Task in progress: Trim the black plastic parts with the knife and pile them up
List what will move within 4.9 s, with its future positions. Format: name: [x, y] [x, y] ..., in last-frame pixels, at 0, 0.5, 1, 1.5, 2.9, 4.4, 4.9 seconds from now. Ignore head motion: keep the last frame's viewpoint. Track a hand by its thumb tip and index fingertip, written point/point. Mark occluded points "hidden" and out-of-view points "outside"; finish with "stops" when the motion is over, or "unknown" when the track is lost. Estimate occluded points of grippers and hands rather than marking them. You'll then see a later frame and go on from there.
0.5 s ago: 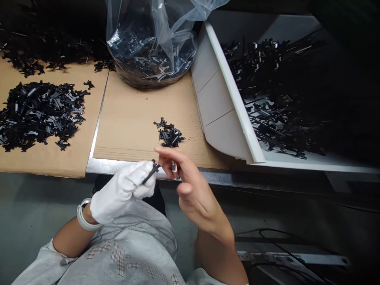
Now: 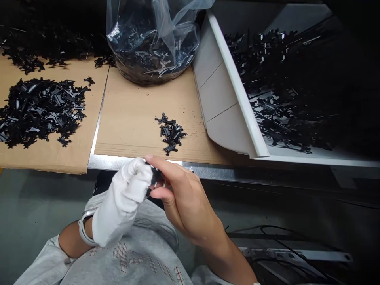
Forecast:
utility knife with cream handle: [176, 170] [175, 179] [173, 189] [185, 172] [173, 173] [158, 188] [159, 186]
small black plastic part: [154, 178] [151, 188] [152, 187] [148, 182] hidden hidden hidden
small black plastic part: [64, 141] [64, 141] [64, 141] [64, 141] [144, 161] [144, 181] [146, 181]
left hand: [154, 165]/[151, 182] [145, 170]/[151, 184] [149, 171]/[157, 175] [161, 176]/[150, 200] [135, 155]/[144, 153] unknown
right hand: [149, 190]/[137, 156] [144, 193]/[134, 171] [145, 201]/[137, 168] [150, 169]/[151, 174] [150, 163]/[156, 164] [144, 195]/[137, 164] [146, 192]/[141, 164]

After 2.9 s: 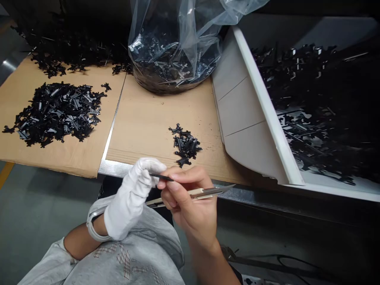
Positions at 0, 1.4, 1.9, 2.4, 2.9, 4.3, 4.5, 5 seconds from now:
utility knife with cream handle: [193, 195] [177, 210] [178, 208] [176, 207] [174, 205] [214, 139] [222, 143] [234, 157]
small black plastic part: [161, 177] [161, 199] [163, 200] [162, 200] [159, 201] [192, 142] [192, 142] hidden
right hand: [167, 179]/[175, 181] [160, 214]/[155, 180] [163, 211]/[158, 180] [163, 210]/[158, 181] [160, 206]/[157, 185] [200, 139]/[200, 145] [202, 142]/[204, 144] [204, 151]/[206, 153]

